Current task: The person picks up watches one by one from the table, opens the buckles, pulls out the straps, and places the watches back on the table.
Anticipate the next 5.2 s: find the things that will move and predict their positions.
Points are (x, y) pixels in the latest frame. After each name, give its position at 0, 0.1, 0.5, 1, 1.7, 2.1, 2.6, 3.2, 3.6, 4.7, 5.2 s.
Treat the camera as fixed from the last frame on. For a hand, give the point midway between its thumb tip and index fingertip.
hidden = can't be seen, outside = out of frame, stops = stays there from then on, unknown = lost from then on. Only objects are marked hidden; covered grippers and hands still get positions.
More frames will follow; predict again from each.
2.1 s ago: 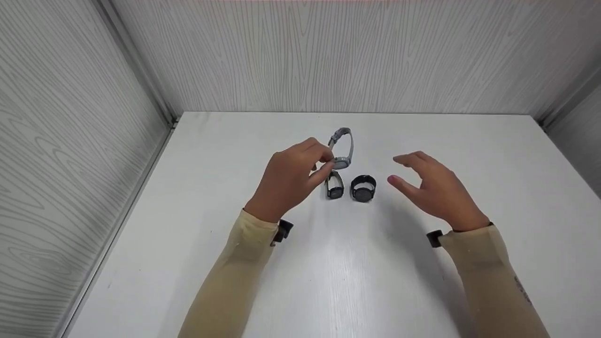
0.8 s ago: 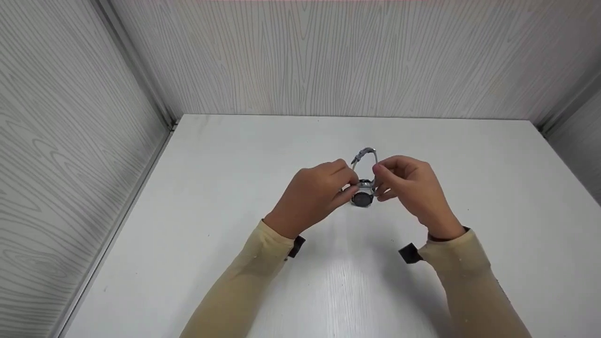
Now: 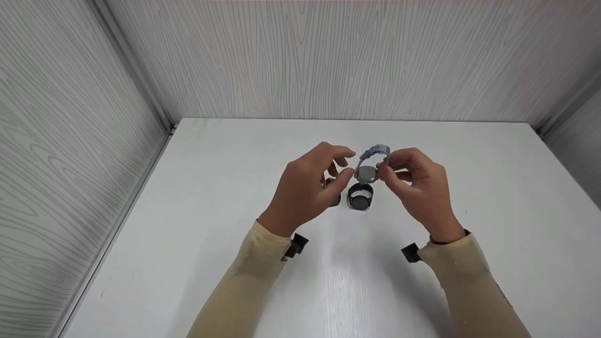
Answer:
gray wristwatch: (371, 165) (372, 163) (366, 172) (359, 176) (358, 185) stops
left hand: (346, 158) (347, 156) (352, 168) (348, 173) (347, 177) (350, 177) (352, 171) (353, 174) (354, 175) (356, 181) (356, 181)
right hand: (379, 162) (381, 162) (372, 167) (365, 169) (366, 171) (368, 168) (369, 169) (366, 172) (362, 173) (360, 180) (361, 178)

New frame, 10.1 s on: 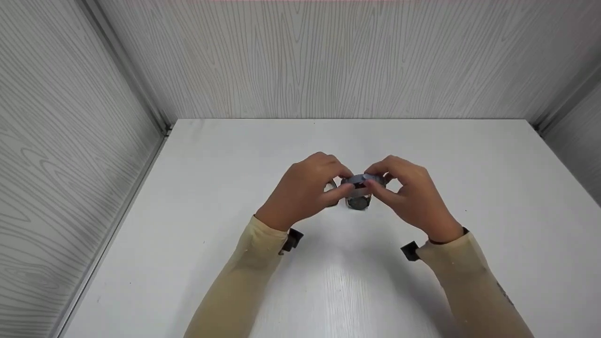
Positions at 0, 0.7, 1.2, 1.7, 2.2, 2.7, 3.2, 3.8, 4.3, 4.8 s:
gray wristwatch: (361, 185) (361, 182) (353, 189) (351, 192) (353, 194) (347, 208) (346, 206) (352, 213) (359, 206) (351, 188)
left hand: (347, 178) (348, 178) (358, 179) (354, 178) (358, 182) (352, 190) (350, 192) (359, 193) (362, 186) (353, 184)
right hand: (362, 177) (362, 170) (357, 179) (356, 179) (359, 180) (361, 190) (356, 198) (367, 192) (372, 180) (358, 184)

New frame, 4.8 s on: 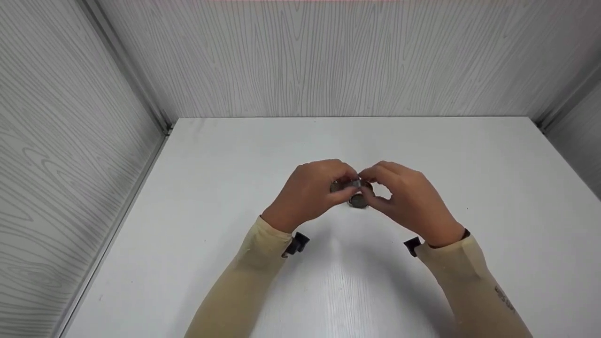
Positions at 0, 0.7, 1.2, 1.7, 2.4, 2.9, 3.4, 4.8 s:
gray wristwatch: (351, 186) (354, 193) (355, 192) (352, 202) (351, 198) (353, 196) (351, 194) (355, 190)

